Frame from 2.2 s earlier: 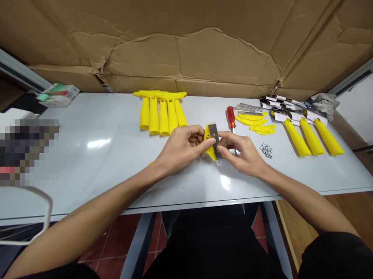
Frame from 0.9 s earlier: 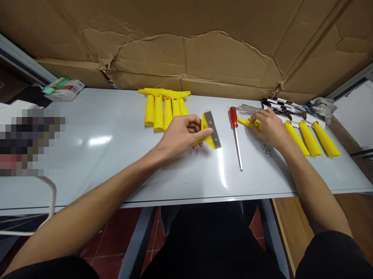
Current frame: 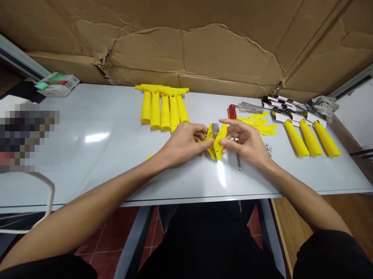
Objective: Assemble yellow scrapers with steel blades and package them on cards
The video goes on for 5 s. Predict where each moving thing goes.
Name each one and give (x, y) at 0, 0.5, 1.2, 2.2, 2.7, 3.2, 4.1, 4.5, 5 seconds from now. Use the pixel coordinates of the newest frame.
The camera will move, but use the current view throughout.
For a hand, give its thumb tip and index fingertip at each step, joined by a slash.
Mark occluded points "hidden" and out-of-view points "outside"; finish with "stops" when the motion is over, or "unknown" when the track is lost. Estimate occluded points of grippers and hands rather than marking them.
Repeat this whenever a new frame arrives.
yellow scraper handle: (188, 147) (194, 146) (196, 147) (190, 138) (187, 140) (184, 139) (185, 136) (185, 135) (183, 112)
steel scraper blade: (216, 133) (217, 138) (226, 142) (229, 140) (229, 149) (229, 146) (228, 145) (229, 144) (209, 100)
yellow blade clamp plate: (220, 142) (219, 141) (220, 141) (223, 139) (224, 149) (224, 145) (221, 145) (223, 144) (203, 102)
small silver screw: hidden hidden hidden hidden hidden (235, 128) (220, 136) (221, 133) (214, 124)
left hand: (216, 140)/(210, 143) (217, 144)/(216, 148) (221, 144)/(212, 153) (212, 143)/(215, 141) (216, 157)/(215, 155) (213, 154)/(216, 157) (210, 154)/(209, 157) (211, 149)/(212, 154) (205, 115)/(202, 112)
right hand: (219, 144)/(218, 124) (219, 144)/(219, 130) (220, 145)/(225, 143) (267, 142)/(266, 139) (245, 139)/(243, 136) (236, 133)/(234, 132) (229, 143)/(228, 147) (233, 140)/(228, 145) (219, 166)/(219, 163)

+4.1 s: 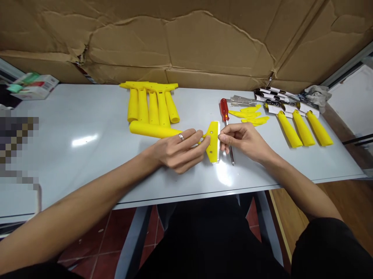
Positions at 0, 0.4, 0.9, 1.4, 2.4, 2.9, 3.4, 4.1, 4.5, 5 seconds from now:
yellow scraper handle: (174, 135) (174, 134) (168, 109) (177, 141) (170, 139) (171, 139) (172, 136) (177, 148) (178, 155) (182, 165)
steel scraper blade: (219, 141) (220, 141) (194, 95) (205, 112) (216, 131) (218, 133) (219, 135) (206, 125) (209, 133) (218, 148)
yellow blade clamp plate: (213, 142) (214, 140) (188, 98) (198, 114) (211, 134) (213, 135) (213, 136) (201, 127) (204, 134) (212, 146)
small silver screw: (211, 133) (212, 130) (203, 120) (192, 108) (209, 127) (210, 127) (211, 126) (195, 121) (199, 128) hidden
left hand: (202, 152)/(200, 155) (202, 146)/(204, 152) (192, 112)/(189, 109) (201, 123)/(199, 125) (204, 146)/(218, 145) (205, 146)/(214, 144) (207, 147)/(214, 147) (205, 127)/(191, 124) (214, 136)/(197, 132) (221, 150)/(208, 143)
right hand: (218, 139)/(219, 143) (222, 136)/(219, 141) (211, 163)/(212, 160) (219, 152)/(215, 153) (211, 148)/(212, 145) (213, 150)/(216, 131) (215, 146)/(213, 136) (257, 136)/(254, 138) (238, 128)/(236, 127) (214, 141)/(209, 138)

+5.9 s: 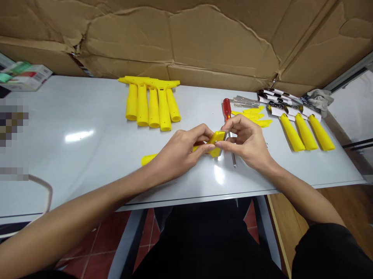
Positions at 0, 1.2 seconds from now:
yellow scraper handle: (184, 153) (174, 135)
red-handled screwdriver: (230, 130) (266, 85)
left hand: (215, 146)/(212, 143) (206, 147)/(201, 152)
right hand: (216, 148)/(224, 132) (261, 84)/(323, 28)

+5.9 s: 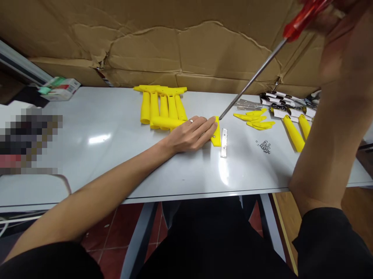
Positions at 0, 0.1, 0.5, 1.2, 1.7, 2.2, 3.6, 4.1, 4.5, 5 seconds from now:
yellow scraper handle: (182, 126) (179, 127) (191, 124) (186, 135) (176, 129) (193, 136) (187, 130) (190, 130) (191, 130) (194, 133)
steel scraper blade: (224, 143) (224, 143) (224, 143) (224, 148) (223, 126) (220, 131) (244, 118) (234, 128) (238, 124) (237, 122)
yellow blade clamp plate: (216, 132) (212, 132) (208, 119) (205, 122) (194, 110) (210, 128) (199, 120) (200, 121) (202, 123) (209, 127)
red-handled screwdriver: hidden (274, 76) (239, 148) (242, 146) stops
small silver screw: hidden hidden hidden (207, 132) (197, 119) (211, 140) (202, 136) (204, 136) (205, 137) (211, 139)
left hand: (207, 133)/(218, 130) (203, 133)/(215, 131) (209, 115)/(202, 115) (212, 115)/(199, 119) (196, 100)/(191, 110) (213, 123)/(207, 126) (198, 109)/(197, 112) (198, 108)/(198, 113) (200, 112)/(202, 116) (208, 120)/(204, 124)

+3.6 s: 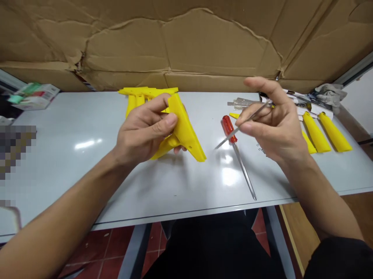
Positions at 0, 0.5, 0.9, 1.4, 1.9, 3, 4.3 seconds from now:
yellow scraper handle: (169, 143) (172, 142) (173, 142) (180, 144) (181, 146) (177, 147) (181, 148)
steel scraper blade: (242, 124) (229, 141) (234, 135) (233, 133) (216, 136) (215, 140) (209, 134)
yellow blade clamp plate: (185, 128) (185, 129) (188, 132) (199, 135) (207, 139) (207, 141) (203, 135)
small silver screw: (190, 148) (192, 148) (194, 150) (203, 150) (208, 152) (208, 152) (205, 148)
left hand: (180, 114)/(182, 117) (181, 113)/(183, 119) (184, 118)/(189, 122) (196, 127)/(193, 131) (208, 134)/(201, 140) (207, 137)/(200, 144) (209, 127)/(197, 127)
right hand: (237, 129)/(240, 85) (226, 140)/(227, 104) (230, 131)/(234, 100) (222, 137)/(234, 111) (214, 136)/(210, 132) (212, 138)/(215, 141) (209, 145)/(213, 138)

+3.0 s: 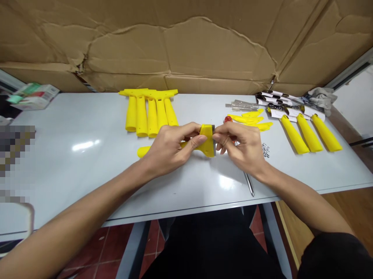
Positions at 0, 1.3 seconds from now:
steel scraper blade: (214, 139) (209, 133)
left hand: (207, 136)/(200, 144) (209, 127)/(197, 128)

